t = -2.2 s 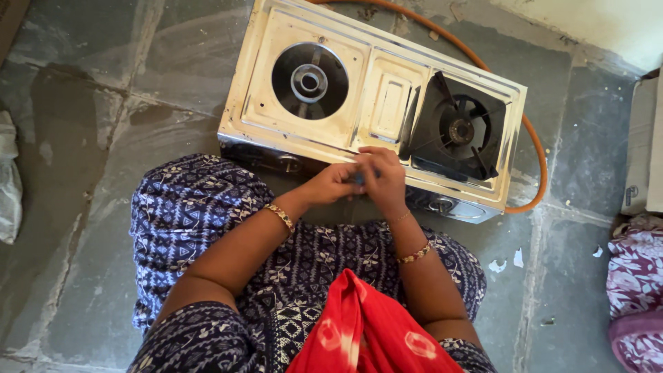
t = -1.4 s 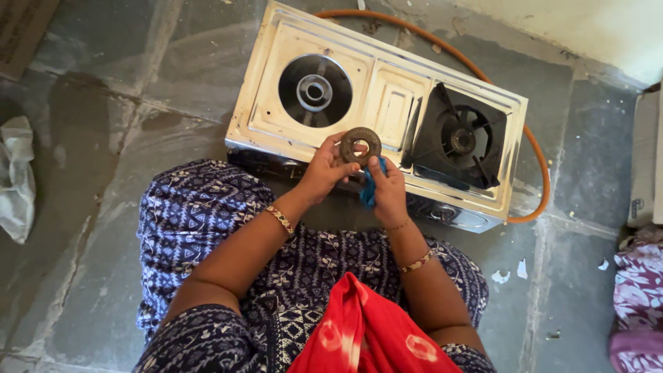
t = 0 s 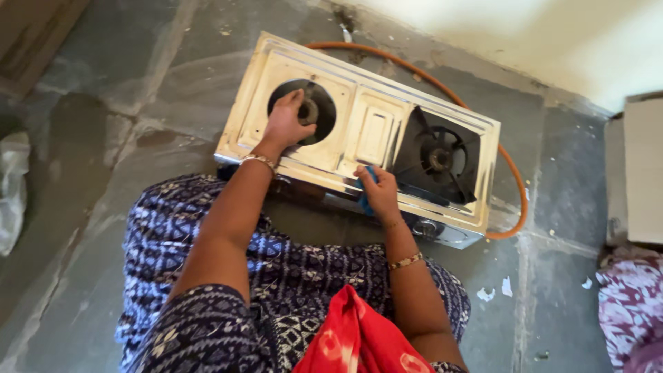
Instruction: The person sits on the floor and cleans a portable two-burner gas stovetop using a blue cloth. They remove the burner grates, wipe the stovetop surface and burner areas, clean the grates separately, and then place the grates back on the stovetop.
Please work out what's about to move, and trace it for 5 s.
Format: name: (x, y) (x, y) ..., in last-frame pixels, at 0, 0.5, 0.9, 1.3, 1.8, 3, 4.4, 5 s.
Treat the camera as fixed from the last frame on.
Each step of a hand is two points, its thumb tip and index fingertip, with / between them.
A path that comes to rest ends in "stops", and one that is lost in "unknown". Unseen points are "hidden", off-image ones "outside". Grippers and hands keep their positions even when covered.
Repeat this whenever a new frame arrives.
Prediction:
blue cloth: (367, 186) (455, 177) (456, 181) (375, 229) (353, 268) (380, 217) (288, 223) (292, 270)
round brass burner head: (307, 110) (308, 111) (315, 125) stops
black square burner grate: (437, 155) (441, 151) (448, 160) (352, 229) (339, 337) (322, 306) (312, 275) (297, 264)
left hand: (313, 126)/(300, 90) (313, 128)/(310, 94) (324, 121)/(312, 98) (314, 176)/(327, 173) (351, 289)/(357, 284) (316, 229)/(311, 228) (293, 183)/(320, 199) (300, 182)/(315, 200)
right hand: (359, 169)/(356, 177) (441, 170)/(454, 169) (449, 177)/(457, 181) (377, 229)/(380, 224) (371, 255)/(369, 224) (382, 214)/(402, 194) (302, 243)/(293, 222) (312, 273)/(308, 269)

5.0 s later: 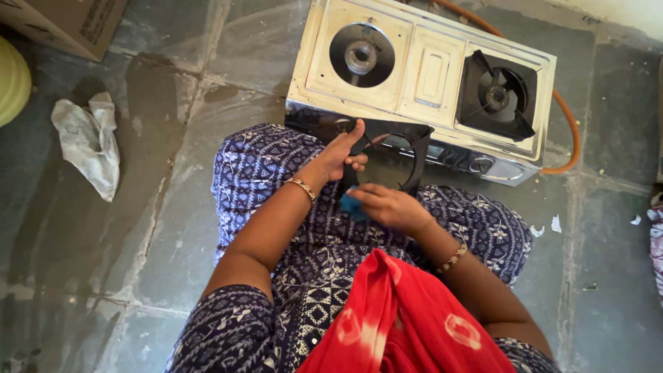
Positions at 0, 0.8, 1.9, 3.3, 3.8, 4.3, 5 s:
blue cloth: (351, 205) (392, 185) (465, 149) (395, 147) (391, 157) (478, 166) (425, 220)
black square burner grate: (383, 164) (382, 142) (399, 177) (393, 197) (395, 199) (400, 195) (388, 187)
left hand: (359, 120)/(371, 139) (313, 116)/(361, 115) (341, 128)/(386, 145) (359, 151)/(383, 167) (370, 152)/(388, 172) (368, 147)/(381, 176) (344, 133)/(368, 169)
right hand: (370, 207)/(366, 204) (399, 198)/(392, 187) (475, 137)/(467, 133) (406, 165)/(399, 137) (403, 165)/(394, 149) (473, 159)/(470, 152) (428, 212)/(433, 206)

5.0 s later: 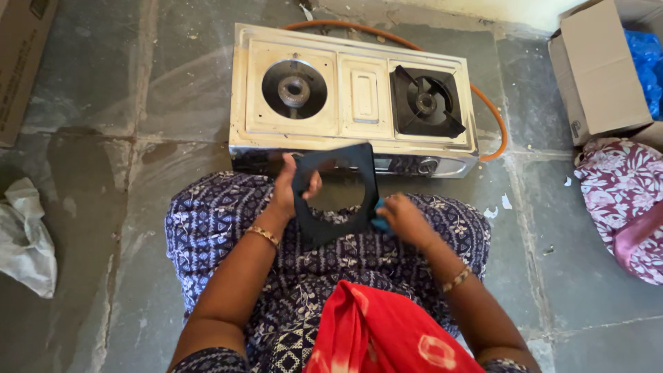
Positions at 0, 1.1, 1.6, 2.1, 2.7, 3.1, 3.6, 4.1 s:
blue cloth: (380, 217) (297, 161) (302, 237) (320, 163) (347, 228) (424, 179) (332, 185) hidden
black square burner grate: (335, 194) (338, 193) (335, 192) (335, 199) (333, 199) (331, 186) (309, 166) (294, 95)
left hand: (280, 154)/(312, 182) (282, 150)/(320, 161) (288, 151)/(330, 159) (289, 153)/(328, 162) (284, 157)/(331, 164) (255, 149)/(307, 154) (229, 123)/(280, 128) (201, 95)/(231, 81)
right hand: (381, 208)/(384, 201) (312, 181)/(298, 161) (329, 242)/(300, 238) (336, 184)/(320, 173) (358, 242)/(347, 230) (433, 157)/(418, 164) (323, 179)/(324, 190) (315, 112)/(318, 123)

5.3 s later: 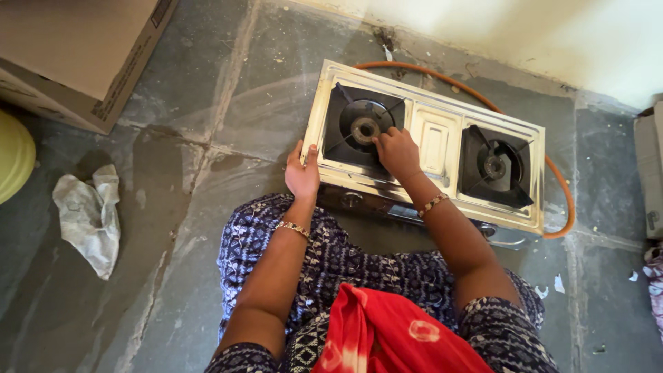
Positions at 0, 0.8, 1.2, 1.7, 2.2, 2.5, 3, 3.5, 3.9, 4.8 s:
blue cloth: hidden hidden (454, 120) (437, 106) (428, 166) (445, 209) (504, 230) (340, 167) (326, 187) (376, 195)
left hand: (313, 147)/(300, 142) (313, 147)/(299, 142) (310, 148)/(296, 142) (311, 147)/(297, 143) (309, 151)/(296, 145) (308, 154)/(296, 146) (294, 147)/(303, 160) (277, 131)/(302, 136) (282, 131)/(301, 140) (300, 138)/(307, 146)
right hand: (375, 140)/(381, 143) (391, 132)/(401, 134) (429, 113)/(449, 99) (415, 106)/(425, 84) (396, 173)/(403, 145) (434, 222)/(426, 199) (512, 247)/(503, 221) (326, 182)/(314, 165) (324, 217)/(308, 199) (378, 214)/(369, 207)

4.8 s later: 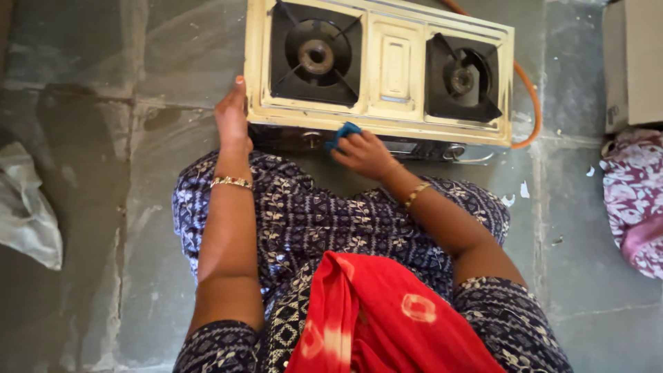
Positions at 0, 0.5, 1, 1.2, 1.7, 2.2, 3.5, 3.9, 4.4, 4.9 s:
blue cloth: (343, 136) (417, 140) (437, 176) (452, 176) (490, 150) (430, 167) (476, 94) (463, 65) (358, 65) (378, 78)
black square burner grate: (462, 79) (462, 79) (462, 79) (462, 79) (462, 79) (462, 79) (461, 83) (454, 44) (341, 52) (343, 56)
left hand: (240, 79)/(252, 88) (246, 81)/(256, 84) (255, 84)/(262, 81) (257, 85)/(264, 84) (259, 86)/(264, 83) (257, 83)/(263, 81) (249, 84)/(250, 82) (251, 80)/(247, 78) stops
right hand: (349, 157)/(338, 151) (413, 164)/(409, 154) (445, 175)/(440, 172) (459, 180)/(455, 179) (491, 163)/(493, 157) (426, 178)/(426, 177) (474, 97)/(487, 97) (458, 71)/(471, 74) (358, 69)/(370, 73) (378, 81)/(388, 71)

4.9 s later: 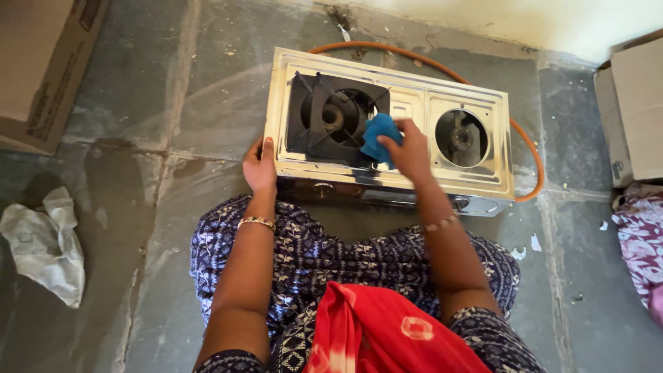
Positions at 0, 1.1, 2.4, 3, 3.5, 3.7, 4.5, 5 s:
blue cloth: (380, 138) (423, 161) (485, 92) (496, 131) (417, 171) (432, 159) (470, 136) (401, 163)
round brass burner head: (462, 138) (462, 138) (462, 138) (462, 138) (462, 138) (462, 138) (461, 132) (393, 168)
right hand: (380, 140)/(389, 132) (430, 161)/(430, 153) (486, 86)/(493, 81) (495, 133)/(507, 118) (412, 178)/(427, 157) (441, 154)/(438, 138) (446, 144)/(464, 129) (386, 180)/(398, 153)

